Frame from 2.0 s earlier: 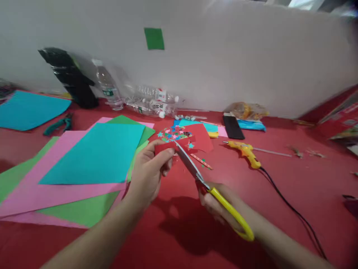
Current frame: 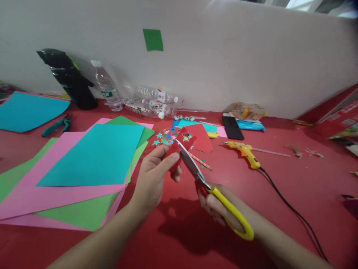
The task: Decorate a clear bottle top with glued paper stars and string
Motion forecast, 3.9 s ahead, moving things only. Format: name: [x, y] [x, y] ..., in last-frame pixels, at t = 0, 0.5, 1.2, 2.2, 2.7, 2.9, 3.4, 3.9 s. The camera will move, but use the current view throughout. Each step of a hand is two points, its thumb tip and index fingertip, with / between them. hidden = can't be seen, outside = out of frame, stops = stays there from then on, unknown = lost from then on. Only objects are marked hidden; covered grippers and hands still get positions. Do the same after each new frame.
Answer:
small red paper piece: [174, 148] [177, 152] [176, 152] [162, 141] [161, 142] [161, 142] [164, 140] [164, 141]
left hand: [178, 154]/[179, 157] [180, 155]/[182, 161] [180, 154]/[180, 160] [171, 147]/[172, 148] [171, 150]/[172, 155] stops

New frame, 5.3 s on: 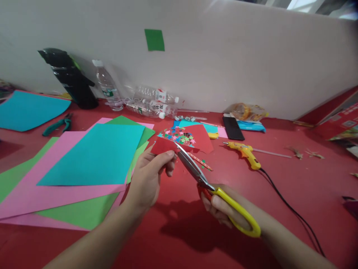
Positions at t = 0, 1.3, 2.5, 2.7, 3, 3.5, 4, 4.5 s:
small red paper piece: [166, 146] [168, 150] [164, 143] [164, 140] [167, 139] [172, 136] [176, 137] [176, 138]
left hand: [173, 152]/[174, 159] [177, 150]/[177, 147] [171, 148]/[170, 148] [167, 145]/[167, 148] [174, 148]/[174, 151] [167, 145]/[168, 148] [171, 147]/[173, 153] [170, 148]/[171, 155]
right hand: [210, 198]/[211, 209] [202, 193]/[204, 212] [201, 195]/[213, 212] [200, 198]/[212, 213] [200, 196]/[211, 211] [200, 199]/[211, 212] [206, 202]/[213, 212] [204, 201]/[213, 210]

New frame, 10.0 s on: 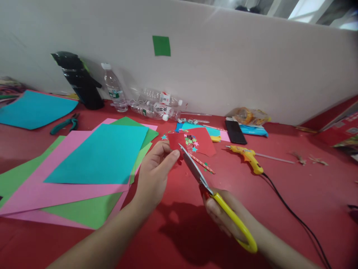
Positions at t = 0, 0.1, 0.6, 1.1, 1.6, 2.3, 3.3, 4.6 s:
small red paper piece: [177, 143] [177, 143] [177, 141] [182, 139] [183, 142] [187, 147] stops
left hand: [178, 150]/[179, 154] [177, 151]/[178, 155] [175, 150]/[176, 156] [182, 152]/[179, 160] [171, 147]/[174, 153] [175, 149]/[178, 155] [177, 151]/[177, 156] [178, 150]/[176, 155]

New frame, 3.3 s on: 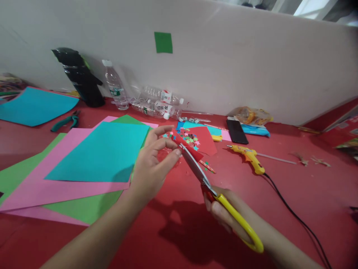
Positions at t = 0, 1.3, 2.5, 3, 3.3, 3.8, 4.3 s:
left hand: [178, 150]/[179, 155] [179, 148]/[178, 154] [179, 151]/[179, 160] stops

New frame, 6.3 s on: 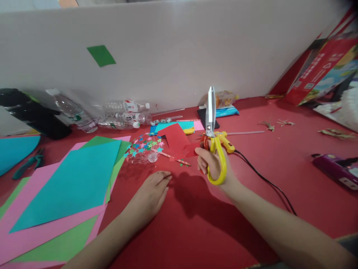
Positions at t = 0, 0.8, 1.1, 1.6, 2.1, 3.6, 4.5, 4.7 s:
yellow-handled scissors: [212, 138] [199, 151] [197, 156] [182, 172] [181, 178] stops
small red paper piece: [191, 150] [171, 168] [168, 165] [133, 135] [134, 134] [132, 135] [132, 141] [133, 142]
left hand: [166, 187]/[174, 180] [172, 173]/[173, 179] [174, 173]/[173, 185] [143, 144]/[142, 155] [143, 149]/[140, 162] [139, 147]/[138, 158] [143, 151]/[141, 165] [145, 150]/[145, 165]
right hand: [194, 149]/[204, 156] [183, 162]/[186, 170] [179, 167]/[184, 173] [174, 189]/[180, 188] [173, 193]/[183, 193] [171, 187]/[185, 193] [175, 187]/[185, 192] [175, 186]/[184, 195]

